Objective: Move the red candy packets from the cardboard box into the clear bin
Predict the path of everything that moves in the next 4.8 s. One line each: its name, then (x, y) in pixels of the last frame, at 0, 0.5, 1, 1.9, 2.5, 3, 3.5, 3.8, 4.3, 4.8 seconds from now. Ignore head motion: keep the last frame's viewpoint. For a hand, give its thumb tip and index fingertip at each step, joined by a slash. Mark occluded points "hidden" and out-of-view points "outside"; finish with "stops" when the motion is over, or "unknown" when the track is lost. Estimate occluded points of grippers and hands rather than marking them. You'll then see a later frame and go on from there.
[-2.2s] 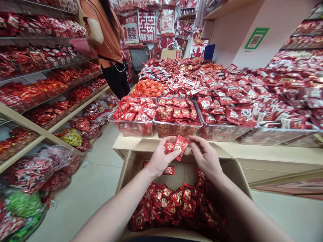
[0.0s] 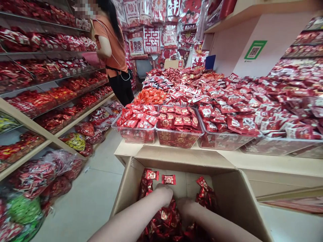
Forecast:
red candy packet: hidden (177, 182) (182, 154) (180, 159) (176, 121) (168, 124) hidden hidden hidden hidden
red candy packet: hidden hidden hidden hidden hidden hidden hidden hidden (184, 196) (188, 177)
left hand: (169, 213)/(172, 200) (178, 193)/(181, 183) (181, 158)/(184, 155) (184, 162)/(185, 156) (182, 165)/(185, 160) (181, 169)/(187, 168) (176, 217)/(175, 201) (171, 239)/(178, 210) (176, 197)/(179, 187) (191, 174)/(190, 177)
right hand: (177, 224)/(178, 214) (181, 199)/(182, 192) (188, 162)/(189, 160) (188, 164)/(189, 161) (180, 123)/(178, 117) (170, 123)/(167, 123) (186, 215)/(184, 208) (194, 239)/(180, 208) (192, 205)/(188, 194) (191, 186)/(194, 179)

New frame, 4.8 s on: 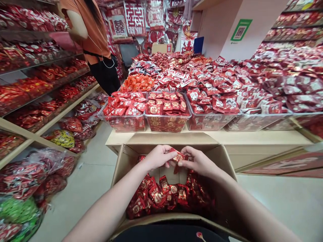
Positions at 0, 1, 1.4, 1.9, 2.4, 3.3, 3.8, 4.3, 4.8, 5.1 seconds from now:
red candy packet: (177, 158) (179, 155) (187, 106) (171, 106) (172, 108) stops
red candy packet: (161, 164) (161, 164) (161, 164) (161, 164) (161, 164) (161, 164) (161, 164) (161, 168) (168, 155) (173, 146)
left hand: (179, 154)/(179, 156) (179, 159)/(177, 165) (170, 114)/(167, 115) (162, 111)/(163, 108) (164, 114)/(166, 105) (153, 107)/(156, 98) (157, 162)/(160, 162) (157, 165)/(159, 156) (165, 146)/(169, 151) (169, 139)/(170, 142)
right hand: (179, 163)/(182, 158) (182, 157)/(180, 159) (193, 107)/(196, 108) (179, 107)/(177, 104) (177, 107)/(175, 107) (180, 106)/(178, 106) (181, 164)/(179, 165) (165, 170)/(162, 170) (174, 149)/(174, 156) (176, 149)/(179, 150)

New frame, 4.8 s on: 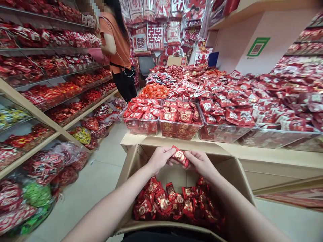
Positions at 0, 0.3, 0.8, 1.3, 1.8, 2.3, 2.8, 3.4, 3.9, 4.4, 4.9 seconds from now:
red candy packet: (180, 157) (185, 147) (188, 148) (190, 146) (185, 113) (187, 112) (188, 111) (185, 114) hidden hidden hidden
left hand: (177, 148)/(180, 153) (182, 142)/(182, 145) (191, 154)/(187, 144) (184, 145)/(185, 142) (174, 118)/(178, 111) (178, 118)/(181, 110) (181, 117)/(184, 110) (180, 116)/(184, 113) (179, 115)/(184, 113) (165, 158)/(171, 159) (157, 177)/(163, 167)
right hand: (186, 151)/(184, 158) (188, 151)/(190, 154) (193, 146)/(193, 138) (195, 145)/(193, 144) (189, 116)/(190, 115) (190, 116)/(192, 120) (192, 116)/(193, 120) (188, 120)/(188, 123) (184, 120)/(183, 124) (217, 177)/(215, 182) (195, 190)/(192, 189)

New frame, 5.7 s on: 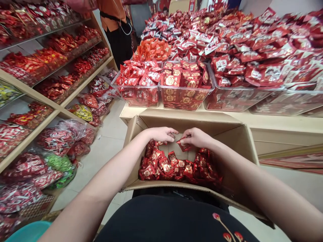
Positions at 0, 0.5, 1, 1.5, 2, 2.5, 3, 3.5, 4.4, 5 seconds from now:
red candy packet: (183, 144) (187, 130) (194, 118) (189, 119) (197, 116) (207, 68) (204, 68) (203, 73) (206, 77) (206, 77)
left hand: (173, 141)/(179, 133) (189, 128)/(187, 118) (190, 120)/(194, 117) (196, 125)/(187, 113) (194, 125)/(195, 108) (191, 80)/(193, 80) (189, 80)/(190, 81) (189, 80)/(188, 82) (200, 114)/(203, 114) (158, 176)/(168, 161)
right hand: (181, 143)/(182, 143) (190, 128)/(189, 122) (200, 122)/(195, 118) (208, 118)/(202, 108) (209, 108)/(206, 111) (212, 66)/(206, 66) (209, 65)/(203, 65) (207, 72)/(204, 69) (217, 77)/(212, 77) (197, 168)/(190, 161)

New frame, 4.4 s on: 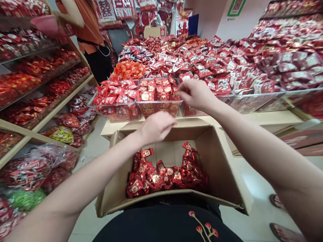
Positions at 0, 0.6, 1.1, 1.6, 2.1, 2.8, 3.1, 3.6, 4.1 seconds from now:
red candy packet: hidden hidden hidden hidden (161, 136) (170, 125) (172, 126) (167, 132) (176, 130)
left hand: (172, 125)/(176, 124) (147, 192)/(157, 172) (142, 191)/(147, 174) (151, 158)/(152, 153) (160, 137)/(159, 137) (170, 124)/(169, 127) (169, 122)/(168, 124) (163, 123)/(162, 120) (172, 115)/(178, 110)
right hand: (181, 93)/(178, 93) (185, 175)/(178, 169) (184, 173)/(184, 171) (160, 168)/(158, 169) (164, 140)/(162, 134) (172, 132)/(174, 127) (170, 135)/(174, 126) (173, 140)/(165, 131) (178, 128)/(179, 122)

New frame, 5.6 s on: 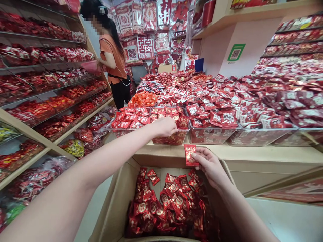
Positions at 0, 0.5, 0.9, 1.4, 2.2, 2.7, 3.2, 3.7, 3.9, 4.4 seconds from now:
red candy packet: (191, 155) (189, 116) (186, 116) (185, 119) (184, 121) hidden hidden hidden hidden hidden
red candy packet: hidden hidden hidden hidden hidden hidden (164, 185) (166, 158) stops
left hand: (178, 130)/(173, 133) (173, 130)/(167, 131) (178, 119)/(180, 111) (179, 121)/(182, 117) (171, 120)/(176, 119) (156, 206)/(161, 184) (164, 199)/(166, 183) (168, 162)/(173, 156) (169, 160)/(174, 150) (169, 161)/(167, 149)
right hand: (194, 154)/(195, 151) (189, 118)/(191, 112) (186, 119)/(185, 117) (187, 120)/(185, 119) (191, 117)/(186, 115) (177, 200)/(170, 181) unknown

